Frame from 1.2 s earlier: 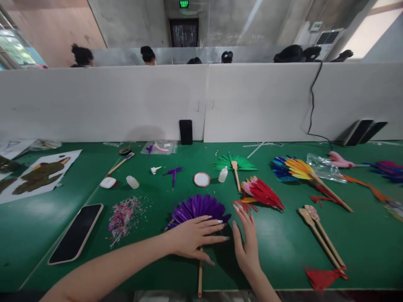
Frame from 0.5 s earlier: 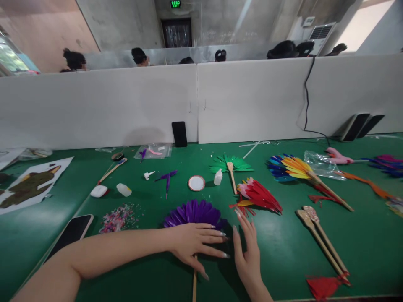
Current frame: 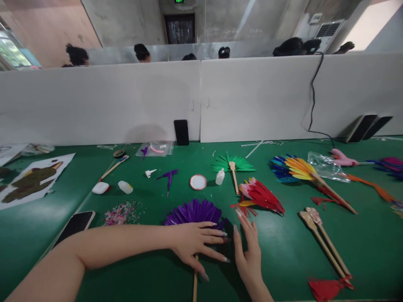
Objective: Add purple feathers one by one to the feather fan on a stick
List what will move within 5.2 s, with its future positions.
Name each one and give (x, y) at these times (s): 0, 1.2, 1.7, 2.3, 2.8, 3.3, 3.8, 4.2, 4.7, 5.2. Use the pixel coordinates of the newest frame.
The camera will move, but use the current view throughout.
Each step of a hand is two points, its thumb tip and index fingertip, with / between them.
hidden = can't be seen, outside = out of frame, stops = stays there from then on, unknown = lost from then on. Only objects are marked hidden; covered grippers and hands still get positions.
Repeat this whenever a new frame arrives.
purple feather: (168, 174) (168, 174) (168, 174) (172, 173) (169, 178) (165, 179) (169, 180) (184, 191) (216, 234) (223, 251)
left hand: (205, 281)/(231, 263) (201, 200)/(197, 200) (203, 200)/(200, 201) (175, 180)/(174, 176) (165, 184)/(162, 185) (166, 186)/(158, 188) (171, 192)/(168, 185) (176, 201)/(171, 215) (194, 236)/(189, 253) (181, 230)/(186, 236)
right hand: (235, 233)/(237, 216) (192, 258)/(186, 234) (193, 257)/(187, 232) (196, 254)/(190, 231) (203, 249)/(200, 229) (205, 250)/(201, 231) (210, 249)/(206, 232) (216, 232)/(208, 225) (209, 221)/(205, 234) (204, 243)/(202, 245)

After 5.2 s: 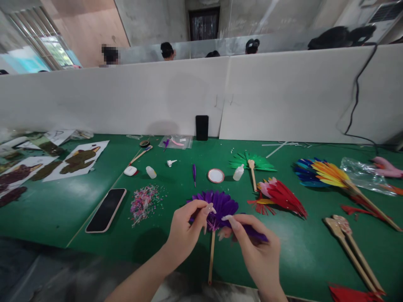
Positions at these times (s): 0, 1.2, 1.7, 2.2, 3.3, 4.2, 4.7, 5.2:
purple feather: (247, 229) (237, 185) (229, 187) (237, 195) (232, 184) (229, 187) stops
left hand: (209, 206)/(212, 213) (207, 181)/(205, 182) (199, 180)/(204, 185) (206, 176)/(202, 182) (197, 169)/(203, 176) (195, 172)/(203, 179) (195, 167)/(199, 172) (191, 168)/(197, 177)
right hand: (230, 220)/(227, 222) (228, 175)/(228, 171) unknown

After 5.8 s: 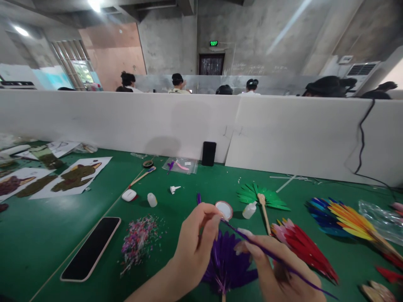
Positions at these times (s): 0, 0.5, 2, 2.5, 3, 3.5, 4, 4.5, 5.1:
purple feather: (276, 258) (274, 255) (271, 258) (271, 260) (271, 259) (276, 250) (274, 248) (273, 244) (267, 238)
left hand: (217, 215)/(221, 221) (218, 216)/(221, 221) (228, 218)/(225, 224) (226, 217)/(224, 224) (219, 212)/(224, 226) (225, 215)/(226, 224) (223, 216)/(226, 224) (229, 218)/(228, 223) (225, 218)/(229, 223)
right hand: (249, 242)/(245, 242) (246, 240)/(243, 241) (245, 239)/(238, 240) (244, 240)/(240, 239) (246, 240)/(240, 242) (252, 237)/(247, 236) (249, 233)/(244, 233) (248, 229)/(243, 238) (245, 224)/(245, 251)

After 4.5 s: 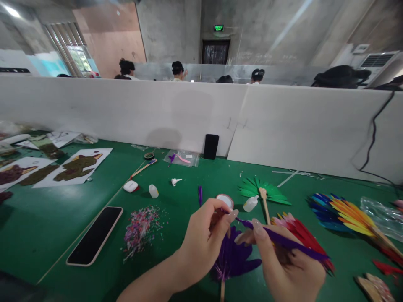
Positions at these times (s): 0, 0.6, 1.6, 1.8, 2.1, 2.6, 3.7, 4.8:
purple feather: (280, 239) (274, 233) (266, 230) (268, 231) (268, 230) (267, 232) (275, 234) (279, 233)
left hand: (233, 212)/(231, 217) (229, 212)/(233, 217) (222, 210)/(228, 220) (223, 210)/(230, 219) (232, 215)/(232, 218) (221, 211)/(228, 220) (229, 210)/(235, 218) (243, 218)/(231, 229)
right hand: (253, 224)/(247, 232) (251, 219)/(249, 245) (253, 220)/(256, 255) (255, 219)/(258, 254) (255, 218)/(256, 250) (255, 221)/(258, 256) (258, 217)/(257, 249) (257, 216)/(260, 251)

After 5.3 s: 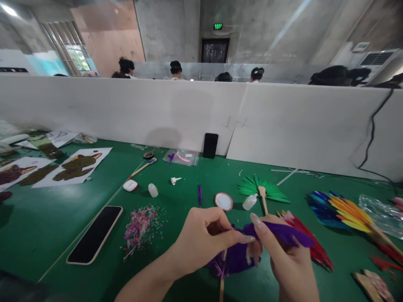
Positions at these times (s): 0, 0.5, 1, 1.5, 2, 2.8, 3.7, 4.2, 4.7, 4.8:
purple feather: (276, 232) (286, 236) outside outside outside outside outside outside outside outside
left hand: (247, 236)/(225, 241) (242, 230)/(242, 240) (242, 260)/(234, 262) (244, 288)/(232, 270) (223, 249)/(232, 246) (238, 250)/(225, 261) (252, 296)/(225, 271) (243, 301)/(220, 292) outside/(230, 301) outside
right hand: (252, 216)/(258, 250) (263, 217)/(264, 246) (272, 272)/outside outside (267, 297)/outside (258, 293)/(262, 294) (280, 294)/outside (274, 301)/outside (297, 297)/outside (302, 300)/outside

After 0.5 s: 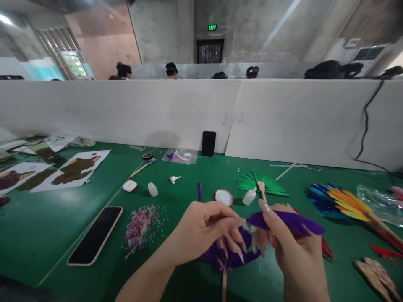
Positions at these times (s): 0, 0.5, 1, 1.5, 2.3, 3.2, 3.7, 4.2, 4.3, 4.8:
purple feather: (282, 221) (298, 285) outside outside outside outside outside outside outside (319, 296)
left hand: (239, 218)/(240, 228) (238, 244)/(231, 247) (239, 267)/(229, 253) (218, 231)/(229, 231) (233, 233)/(222, 246) (248, 275)/(222, 256) (241, 283)/(218, 276) (255, 291)/(228, 283) (248, 286)/(223, 295) (167, 205)/(157, 213)
right hand: (259, 205)/(262, 233) (267, 251)/(262, 289) (274, 299)/outside (261, 273)/(253, 290) (255, 276)/(257, 272) (276, 272)/(277, 283) (269, 278)/(266, 286) (292, 274)/(291, 285) (297, 276)/(298, 291) (270, 262)/(275, 275)

